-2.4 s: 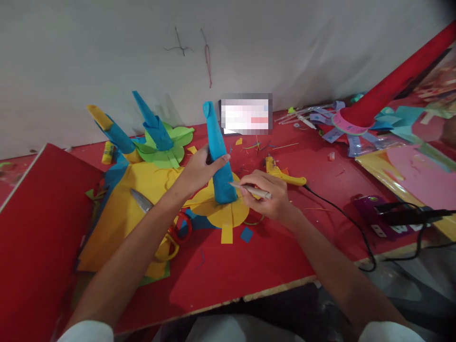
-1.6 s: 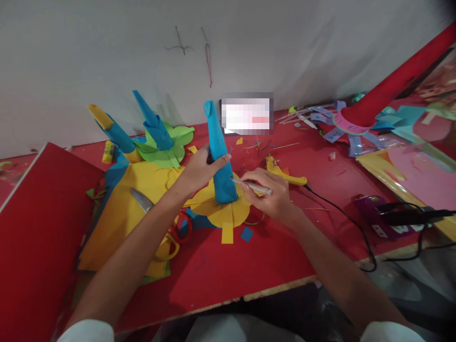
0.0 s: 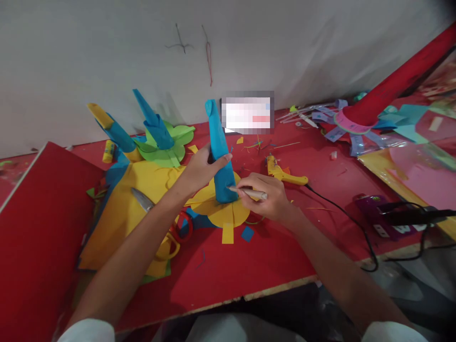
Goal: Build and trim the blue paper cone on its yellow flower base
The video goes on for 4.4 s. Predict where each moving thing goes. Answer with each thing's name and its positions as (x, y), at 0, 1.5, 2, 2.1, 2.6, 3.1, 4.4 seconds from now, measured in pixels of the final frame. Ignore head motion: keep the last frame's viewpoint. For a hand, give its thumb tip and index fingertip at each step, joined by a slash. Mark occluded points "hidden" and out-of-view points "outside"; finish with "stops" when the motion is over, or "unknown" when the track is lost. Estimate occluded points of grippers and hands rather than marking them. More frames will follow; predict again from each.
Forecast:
blue paper cone on yellow flower base: (223, 171) (223, 171) (223, 171) (223, 171) (223, 164) (217, 158) (223, 174)
white pen: (249, 193) (254, 190) (255, 189) (254, 189) (267, 187) (296, 176) (260, 187)
left hand: (233, 155)/(221, 159) (233, 155)/(222, 159) (232, 155)/(221, 159) (233, 156)/(221, 160) (231, 150)/(218, 154) (235, 151)/(207, 138) (232, 140)/(213, 158)
right hand: (239, 190)/(239, 193) (243, 187)/(244, 191) (245, 185)/(245, 189) (245, 186)/(244, 190) (256, 179)/(255, 185) (291, 168)/(284, 171) (249, 187)/(240, 177)

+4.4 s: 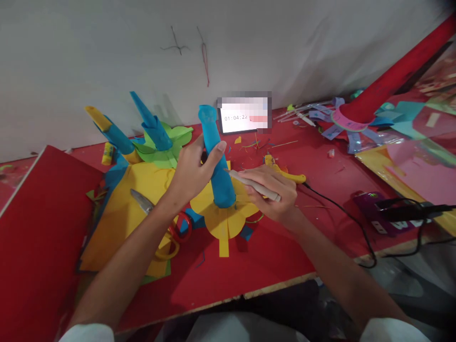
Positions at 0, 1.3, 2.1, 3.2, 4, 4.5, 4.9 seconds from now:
white pen: (256, 186) (257, 186) (272, 169) (260, 178) stops
left hand: (228, 140)/(210, 158) (231, 143)/(212, 156) (232, 147)/(223, 154) (234, 146)/(220, 159) stops
right hand: (246, 186)/(236, 177) (248, 186)/(239, 176) (265, 172)/(261, 158) (253, 180)/(249, 170) stops

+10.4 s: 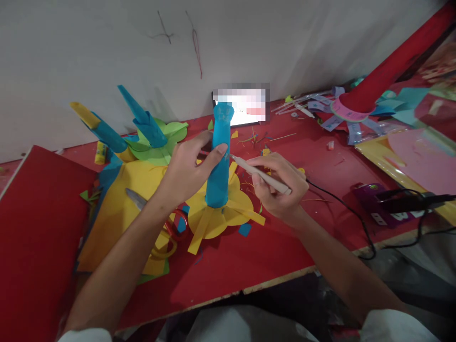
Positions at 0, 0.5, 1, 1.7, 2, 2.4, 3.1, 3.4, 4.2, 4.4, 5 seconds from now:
white pen: (261, 175) (259, 177) (281, 165) (247, 186) (240, 187) (244, 189) (245, 192) (244, 197) (243, 199) (244, 201) (242, 205)
left hand: (230, 143)/(219, 157) (232, 143)/(220, 156) (223, 137)/(214, 141) (219, 135)/(211, 139) stops
right hand: (255, 174)/(247, 168) (252, 178)/(243, 169) (276, 165)/(271, 154) (240, 188)/(227, 179) (232, 190)/(220, 180) (237, 190)/(224, 182) (236, 192)/(225, 188) (234, 194)/(224, 190) (234, 195)/(225, 198) (236, 198)/(225, 200) (234, 200)/(226, 203)

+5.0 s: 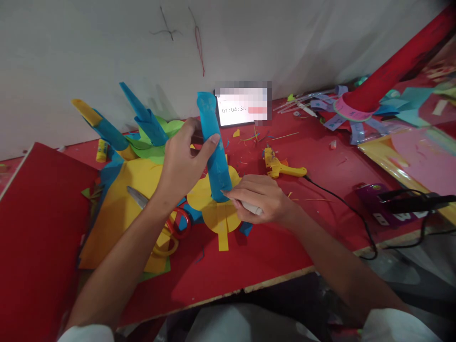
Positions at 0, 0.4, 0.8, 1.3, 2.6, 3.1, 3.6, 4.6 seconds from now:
blue paper cone on yellow flower base: (217, 169) (209, 180) (210, 183) (220, 170) stops
white pen: (244, 203) (276, 185) (278, 177) (262, 178) (252, 183) (254, 188) (255, 186) (253, 193)
left hand: (223, 133)/(212, 138) (226, 136)/(207, 140) (223, 168)/(215, 163) (224, 133)/(205, 151) (225, 134)/(203, 151) (228, 135)/(205, 150) (223, 135)/(205, 150) (223, 135)/(202, 150)
right hand: (236, 199)/(228, 201) (270, 179)/(257, 178) (274, 171)/(262, 169) (255, 176)/(247, 172) (244, 181)/(234, 180) (243, 184)/(234, 185) (247, 181)/(236, 183) (243, 187)/(235, 191)

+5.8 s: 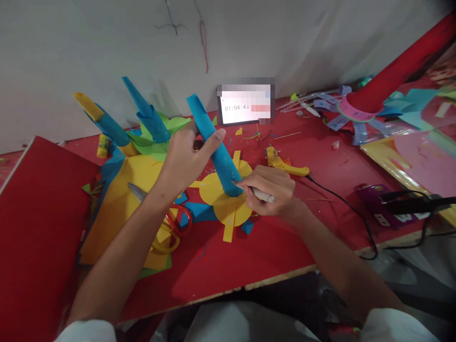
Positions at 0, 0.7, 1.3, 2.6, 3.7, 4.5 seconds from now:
white pen: (256, 193) (258, 192) (259, 192) (246, 194) (243, 196) (245, 193)
left hand: (228, 132)/(207, 148) (222, 130)/(206, 147) (221, 130)/(207, 146) (208, 126)/(197, 135) stops
right hand: (246, 186)/(240, 192) (249, 186)/(244, 193) (249, 185)/(248, 195) (236, 190)/(232, 194) (234, 194)/(230, 196) (237, 190)/(232, 194)

